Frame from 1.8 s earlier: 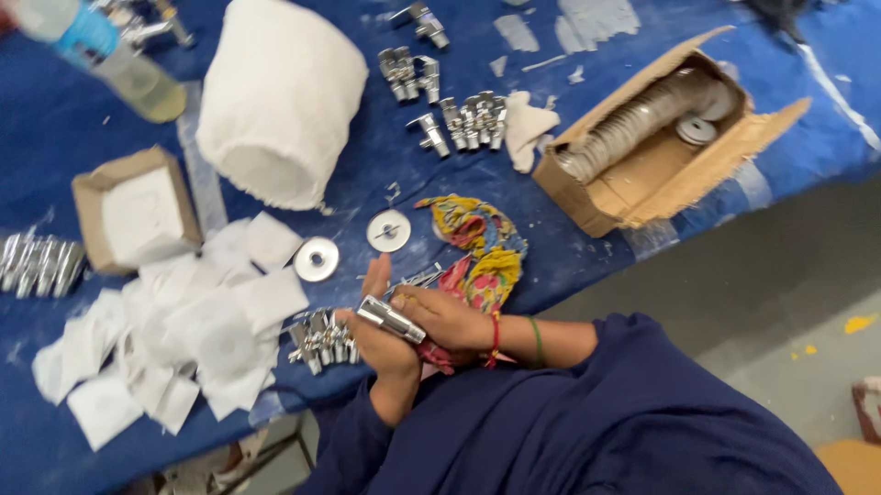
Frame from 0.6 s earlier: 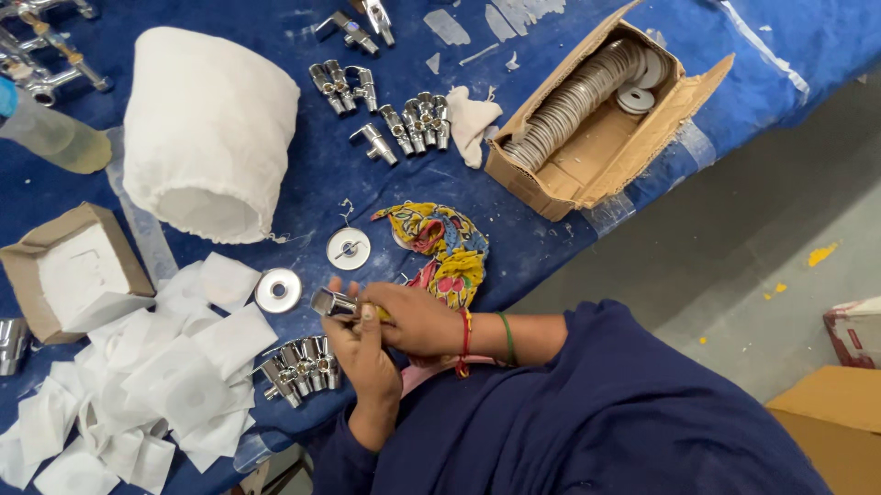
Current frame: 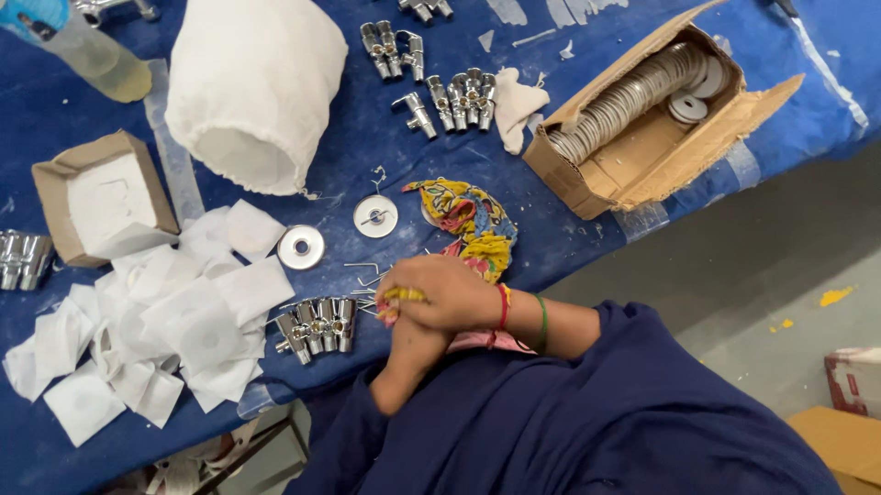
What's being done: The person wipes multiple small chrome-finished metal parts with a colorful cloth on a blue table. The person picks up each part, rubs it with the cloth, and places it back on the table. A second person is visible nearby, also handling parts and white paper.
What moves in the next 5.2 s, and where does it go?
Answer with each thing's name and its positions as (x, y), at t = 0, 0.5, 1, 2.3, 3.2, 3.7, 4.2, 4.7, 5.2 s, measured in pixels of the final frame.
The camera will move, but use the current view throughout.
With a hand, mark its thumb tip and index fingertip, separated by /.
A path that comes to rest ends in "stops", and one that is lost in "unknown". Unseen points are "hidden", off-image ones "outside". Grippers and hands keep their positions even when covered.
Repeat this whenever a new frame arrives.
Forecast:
colorful patterned cloth: (471, 237) (470, 240) (472, 243) (471, 258) (463, 251) (460, 252) (463, 251) (460, 265) (469, 246)
chrome angle valve: hidden hidden (445, 327) (371, 317) (353, 316) (337, 313) (345, 315) (371, 308) (351, 299)
left hand: (458, 305)/(449, 279) (465, 317)/(457, 294) (462, 331)/(463, 309) (336, 320)/(384, 289) (317, 325)/(344, 271) (293, 320)/(334, 294) (297, 320)/(336, 285) (315, 296)/(388, 288) (372, 288)/(369, 292)
right hand: (397, 297)/(387, 289) (389, 309)/(377, 307) (393, 283)/(380, 282) (374, 331)/(390, 328) (364, 305)/(370, 319) (377, 333)/(342, 312) (375, 333)/(360, 305) (384, 319)/(400, 344) (389, 327)/(394, 306)

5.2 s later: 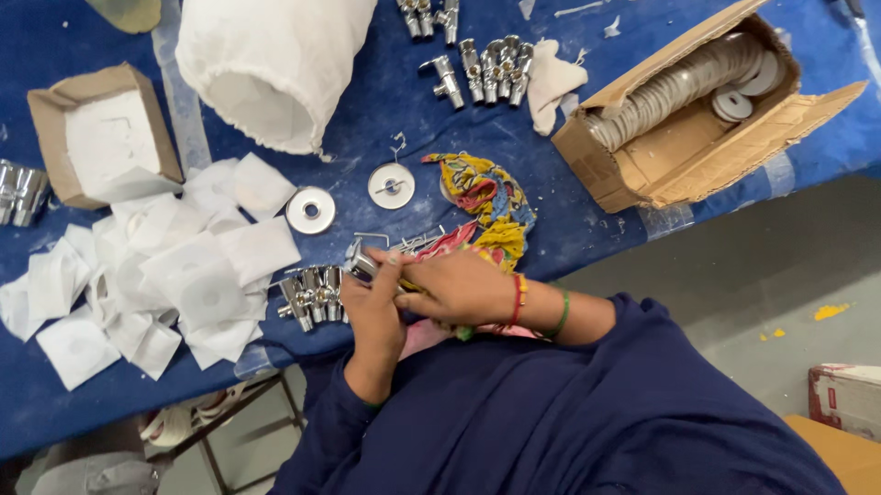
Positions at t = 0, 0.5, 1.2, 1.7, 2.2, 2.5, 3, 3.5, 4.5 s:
colorful patterned cloth: (489, 227) (524, 191) (493, 179) stops
chrome angle valve: (366, 265) (372, 280) (390, 270) (398, 268) (386, 295) (355, 308) (343, 312) (316, 320) hidden
bunch of chrome angle valves: (312, 294) (312, 294) (312, 294) (312, 294) (312, 294) (312, 294) (297, 308) (290, 307) (297, 294)
left hand: (388, 257)/(385, 260) (340, 266)/(386, 279) (373, 269)/(385, 260) (405, 282)/(397, 255) (292, 317)/(289, 301) (250, 336)/(234, 320) (271, 329)/(260, 319) (273, 330)/(263, 306) (288, 322)/(273, 305)
right hand: (404, 300)/(410, 278) (614, 163)/(581, 159) (401, 310)/(384, 276) (407, 293)/(394, 272) (391, 301)/(394, 282) (355, 317)/(360, 297) (347, 321)/(342, 301) (321, 329)/(294, 306) (299, 320)/(286, 301)

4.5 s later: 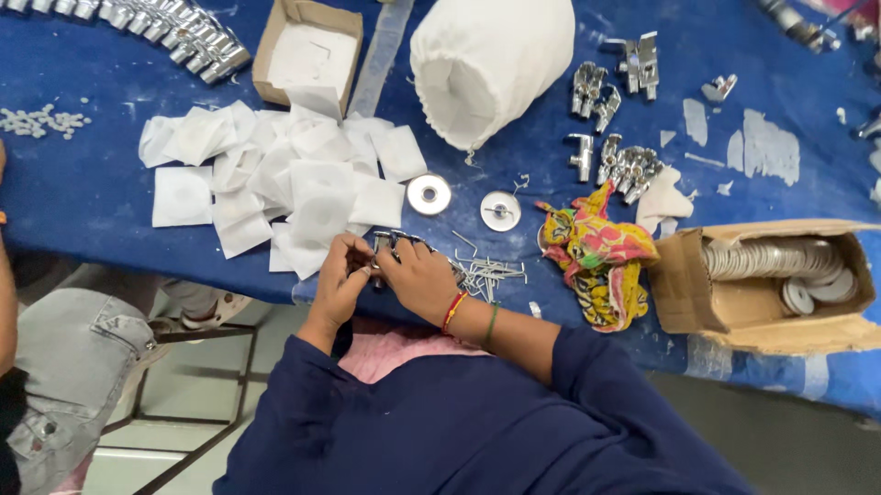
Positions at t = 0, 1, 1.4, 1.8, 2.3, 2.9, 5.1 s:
bunch of chrome angle valves: (392, 253) (393, 258) (394, 261) (395, 267) (403, 272) (414, 247) (148, 106)
left hand: (366, 272)/(364, 251) (373, 273)/(368, 260) (376, 274)/(365, 253) (377, 258)/(391, 260) (387, 262)/(393, 246) (153, 235)/(97, 237) (202, 204)/(183, 175)
right hand: (380, 275)/(383, 253) (380, 286)/(387, 266) (380, 282)/(393, 271) (384, 289)/(391, 272) (399, 289)/(403, 273) (402, 249)/(415, 239) unknown

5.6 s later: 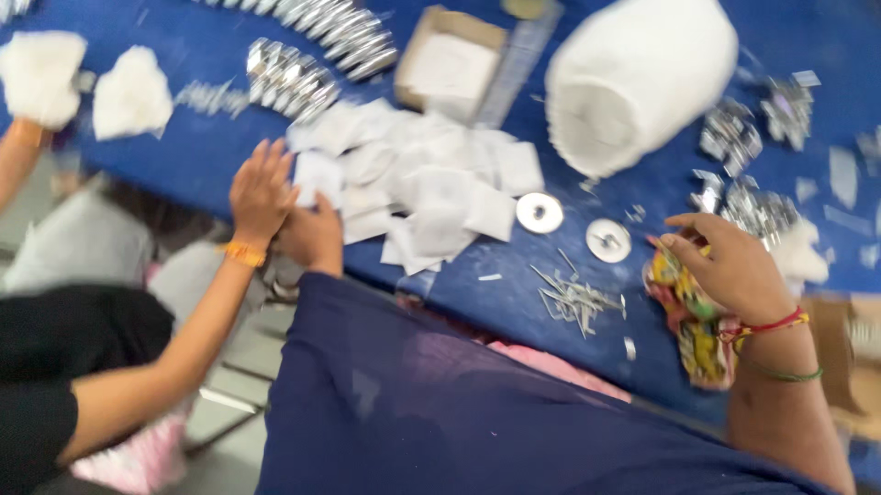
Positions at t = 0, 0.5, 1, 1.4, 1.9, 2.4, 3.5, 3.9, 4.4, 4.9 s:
colorful patterned cloth: (692, 313) (756, 291) (771, 284) (742, 254) (679, 301) (662, 304) (658, 319) (652, 319) (662, 302) (650, 318)
chrome angle valve: (729, 185) (729, 185) hidden hidden hidden (549, 264) (555, 289) (550, 260) (606, 336) (579, 326)
left hand: (281, 185)/(288, 156) (339, 242)/(337, 218) (521, 300)/(523, 289) (546, 299)/(550, 291) (605, 299)/(600, 272) (583, 263)/(577, 235) (546, 267)/(588, 266) (586, 290)/(580, 272) (614, 361)/(622, 338) (600, 364)/(598, 349)
right hand: (665, 237)/(668, 221) (726, 317)/(756, 290) (733, 214)/(749, 211) (702, 195)/(707, 191) (601, 312)/(601, 285) (594, 295)/(593, 260) (584, 291)/(562, 304) (606, 314)/(604, 288) (608, 295)/(595, 286) (586, 329)/(572, 319)

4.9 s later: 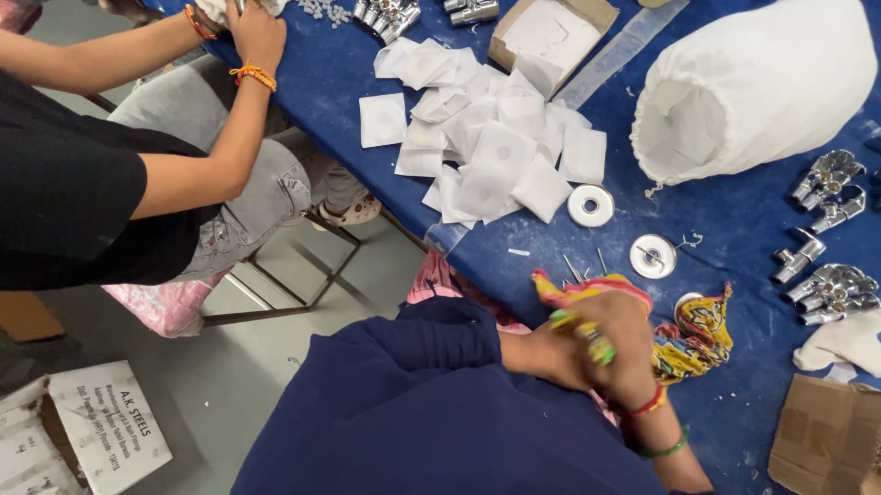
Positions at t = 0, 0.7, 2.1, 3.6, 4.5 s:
colorful patterned cloth: (654, 330) (724, 389) (685, 358) (686, 334) (627, 326)
chrome angle valve: (589, 340) (562, 307) (582, 333) hidden (533, 246)
left hand: (588, 375)/(591, 362) (558, 256)/(575, 316) (587, 294)/(609, 312) (592, 360)/(615, 331) (551, 245)/(560, 252)
right hand: (586, 321)/(576, 307) (865, 452)/(851, 418) (622, 300)/(605, 300) (600, 332)/(612, 312) (645, 280)/(641, 277)

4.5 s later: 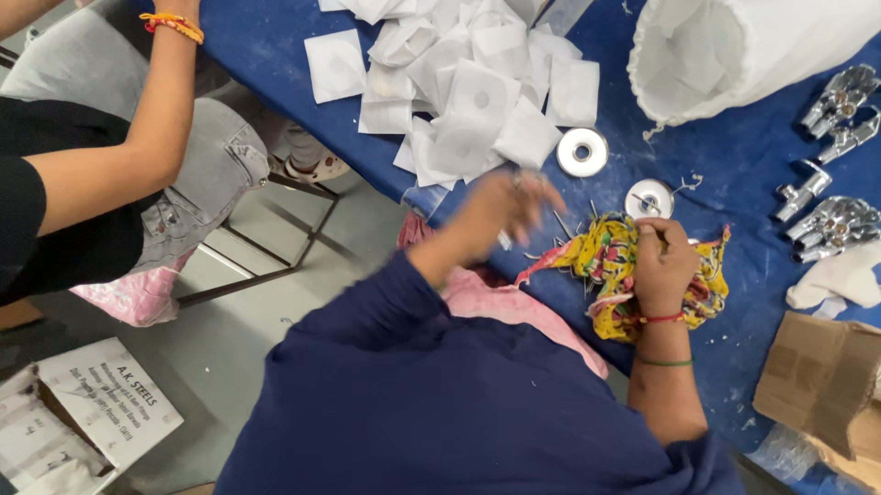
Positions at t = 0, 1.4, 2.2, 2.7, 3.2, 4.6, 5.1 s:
colorful patterned cloth: (626, 275) (629, 255) (627, 252) (646, 265) (747, 297) (678, 296) (726, 309)
chrome angle valve: (520, 199) outside outside outside stops
chrome angle valve: (803, 193) (803, 193) (803, 193) (803, 193) (803, 193) hidden (597, 258)
left hand: (539, 200)/(551, 206) outside unknown
right hand: (646, 225)/(642, 221) (657, 210)/(651, 205) (653, 209)/(647, 205) (697, 229)/(694, 224) (828, 218)/(847, 225) (752, 244)/(745, 216) (673, 238)/(664, 219)

